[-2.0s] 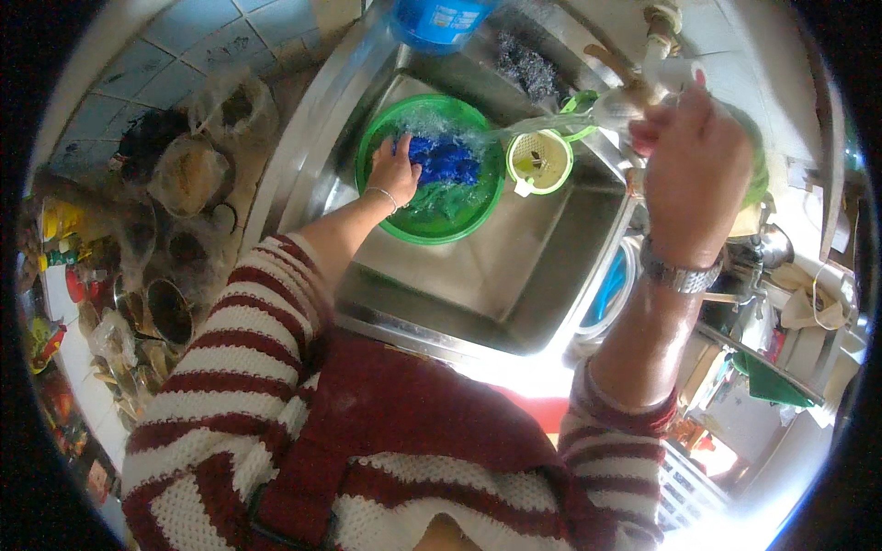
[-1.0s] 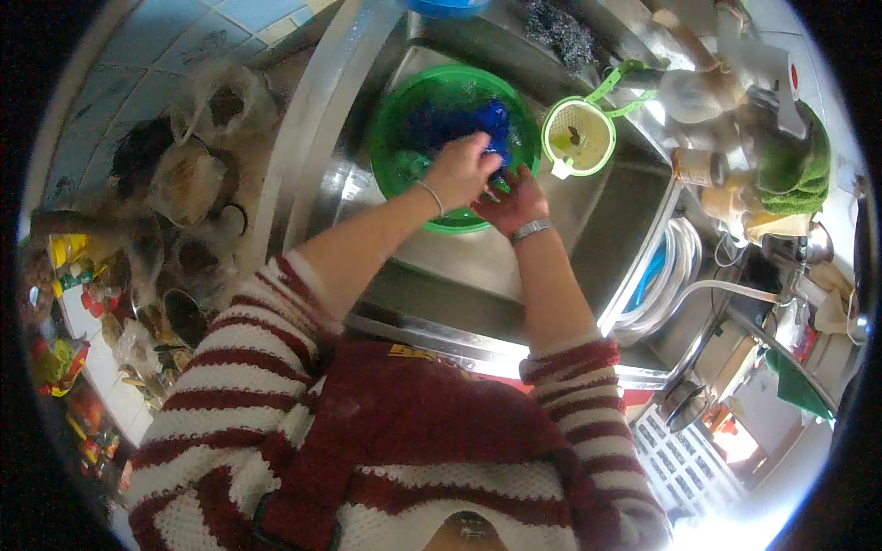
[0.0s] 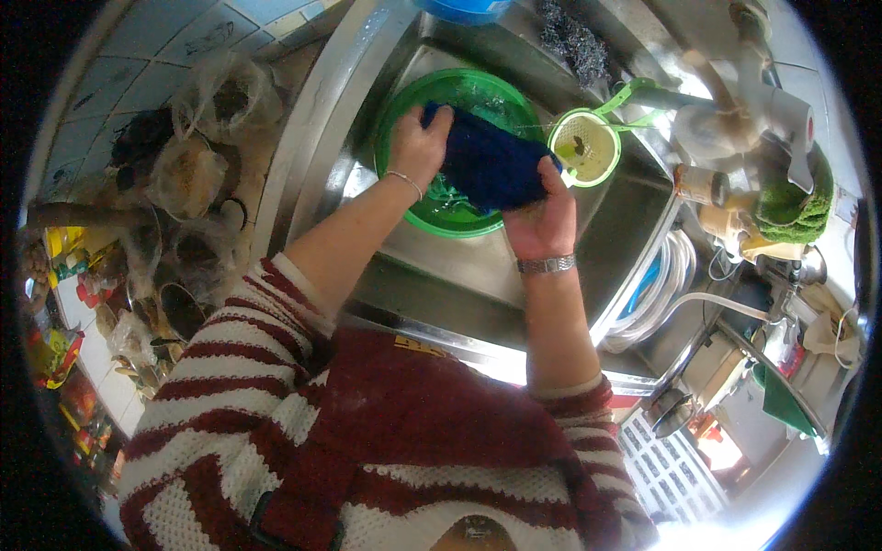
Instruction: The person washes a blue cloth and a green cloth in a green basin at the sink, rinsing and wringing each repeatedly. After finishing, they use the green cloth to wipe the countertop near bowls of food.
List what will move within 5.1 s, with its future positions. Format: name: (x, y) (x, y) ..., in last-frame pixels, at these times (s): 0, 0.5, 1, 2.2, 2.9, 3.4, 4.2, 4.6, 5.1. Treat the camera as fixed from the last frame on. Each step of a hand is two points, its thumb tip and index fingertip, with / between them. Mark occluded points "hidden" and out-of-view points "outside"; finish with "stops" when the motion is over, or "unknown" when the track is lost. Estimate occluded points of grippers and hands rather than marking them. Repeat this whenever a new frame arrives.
blue cloth: (489, 163) (472, 129) (504, 176) (510, 173) (499, 157) (514, 164) (488, 155) (522, 209) (517, 185)
left hand: (451, 112)/(435, 115) (471, 168)/(488, 138) (576, 241)/(589, 216) (510, 139)/(480, 131) (507, 190)/(516, 170) (584, 212)/(577, 175) (457, 155)/(459, 125) (576, 260)/(588, 216) (482, 132)/(463, 124)
right hand: (544, 155)/(523, 143) (527, 156)/(502, 151) (538, 163)/(512, 148) (548, 159)/(519, 151) (531, 158)/(502, 153) (572, 166)/(537, 147) (498, 148)/(474, 144) (550, 177)/(523, 162) (565, 174)/(535, 151)

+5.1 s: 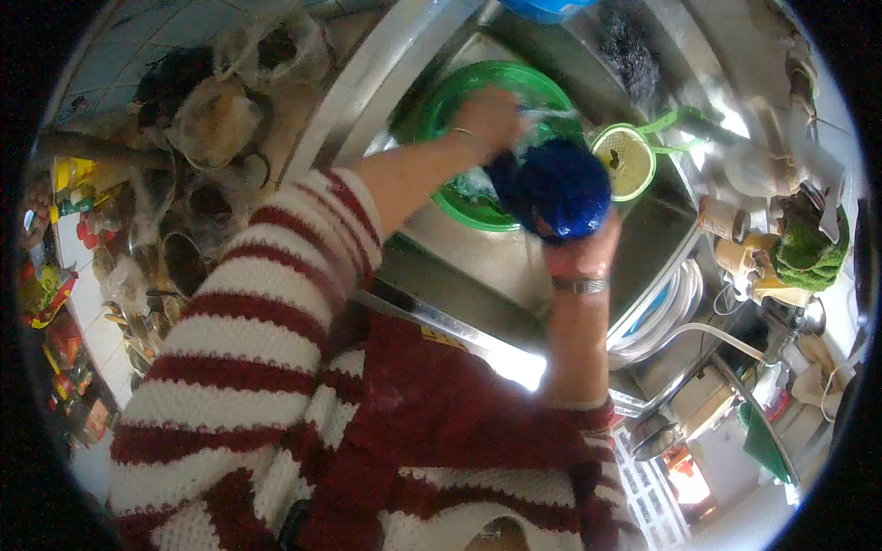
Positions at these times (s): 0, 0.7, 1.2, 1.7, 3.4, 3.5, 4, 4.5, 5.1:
blue cloth: (554, 187) (534, 171) (521, 157) (516, 153) (535, 187) (540, 192) (501, 149) (527, 157) (521, 170)
left hand: (525, 129)/(507, 118) (493, 113)/(485, 121) (517, 140)/(504, 120) (502, 110)/(498, 98) (542, 215)/(526, 198) (553, 225)/(537, 205) (481, 103)/(466, 89) (525, 179)/(521, 173) (517, 111)/(501, 99)
right hand: (606, 184)/(580, 157) (577, 176)/(569, 163) (520, 192)/(523, 184) (543, 211)/(544, 204) (543, 160)/(516, 147) (544, 163)/(520, 149) (553, 162)/(543, 155) (548, 162)/(518, 150) (556, 169)/(544, 156)

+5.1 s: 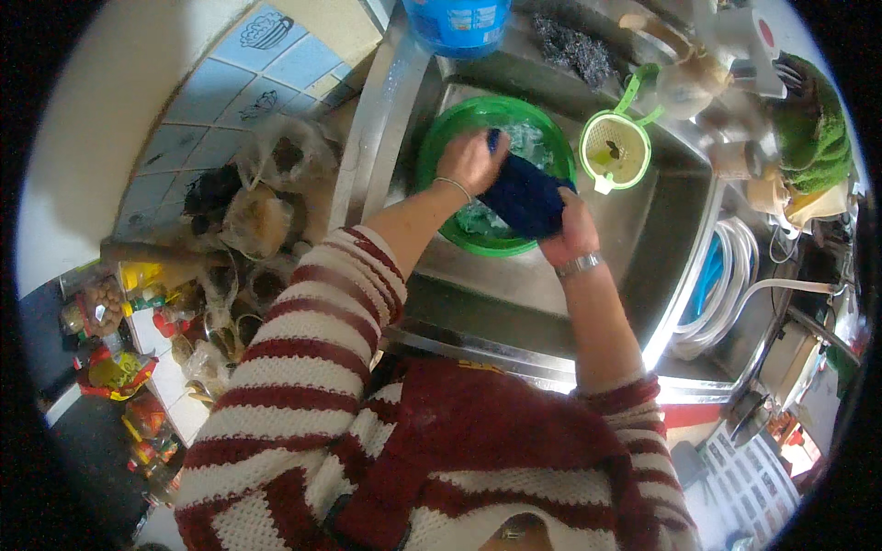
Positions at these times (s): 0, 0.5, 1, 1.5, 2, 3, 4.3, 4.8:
blue cloth: (526, 193) (524, 183) (536, 226) (523, 175) (553, 178) (591, 207) (632, 289) (616, 245)
left hand: (504, 141)/(490, 135) (516, 191)/(514, 179) (554, 168)/(537, 161) (494, 191)/(490, 172) (561, 99)/(563, 113) (638, 177)/(626, 160) (663, 269)/(650, 265) (635, 335)/(635, 338)
right hand: (555, 180)/(542, 172) (535, 176)/(519, 176) (555, 185)/(535, 176) (534, 174)/(519, 173) (582, 173)/(547, 164) (620, 210)/(604, 165) (619, 316)/(682, 213) (628, 190)/(591, 198)

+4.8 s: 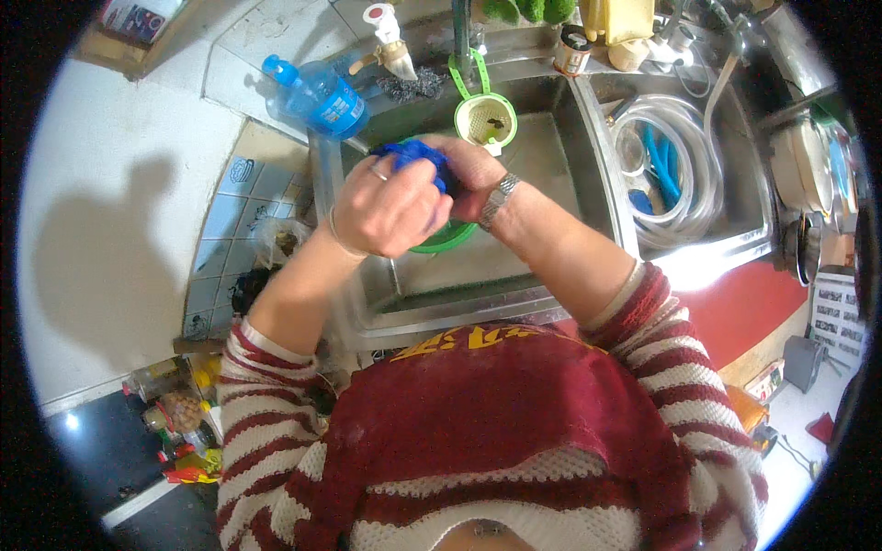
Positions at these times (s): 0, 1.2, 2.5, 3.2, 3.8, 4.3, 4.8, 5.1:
blue cloth: (418, 158) hidden (618, 237) stops
dark green cloth: hidden hidden (441, 205) (441, 187) (462, 193) (454, 190) (456, 191) (469, 194)
left hand: (431, 183)/(422, 182) (405, 112)/(428, 118) (422, 194)/(407, 175) (457, 176)/(449, 182) (422, 201)/(414, 184) (468, 199)/(458, 185) (416, 172)/(416, 178) (440, 203)/(428, 188)
right hand: (418, 132)/(402, 150) (387, 186)/(392, 163) (529, 223)/(527, 209) (459, 165)/(436, 168) (458, 166)/(459, 176) (456, 172)/(438, 182) (448, 166)/(443, 163) (462, 174)/(452, 177)

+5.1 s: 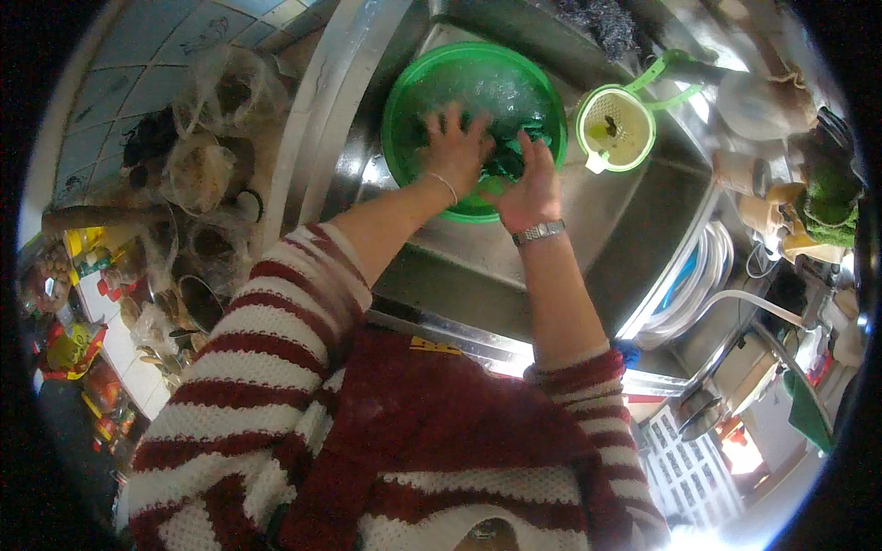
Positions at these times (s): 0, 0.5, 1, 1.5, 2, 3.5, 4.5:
dark green cloth: (507, 152) (524, 168) (509, 141) (493, 138) (500, 163) (502, 151) (528, 163)
left hand: (473, 141)/(471, 113) (550, 234)/(557, 191) (511, 87)/(503, 89) (459, 98)/(445, 85) (450, 117)/(445, 109) (481, 97)/(466, 101) (572, 238)/(587, 206)
right hand: (536, 146)/(516, 133) (540, 130)/(505, 125) (554, 128)/(520, 125) (542, 163)/(553, 164) (561, 184)/(561, 160) (555, 131)/(526, 118) (550, 142)/(518, 128)

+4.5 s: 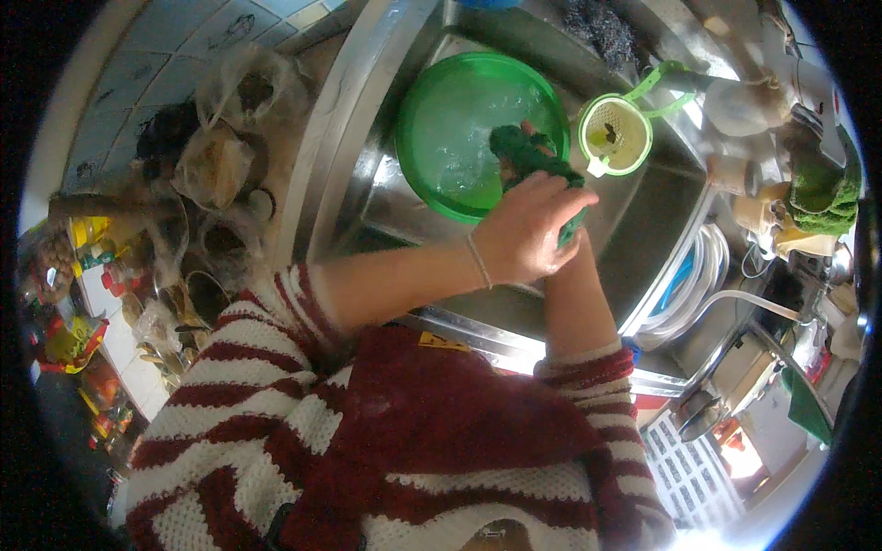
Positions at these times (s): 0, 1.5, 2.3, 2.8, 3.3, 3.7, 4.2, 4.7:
dark green cloth: (535, 165) (540, 158) (498, 138) (528, 161) (575, 223) (518, 162) (493, 154) (534, 180)
left hand: (576, 234)/(590, 203) (568, 234)/(576, 211) (460, 121)/(459, 94) (535, 211)/(555, 170) (609, 203)/(611, 173) (513, 103)/(512, 91) (466, 178)/(479, 151) (567, 249)/(584, 219)
right hand: (553, 147)/(524, 134) (551, 147)/(518, 138) (541, 151)/(542, 140) (554, 137)/(522, 127) (592, 133)/(556, 116) (546, 142)/(532, 133) (520, 143)/(505, 142) (551, 141)/(519, 139)

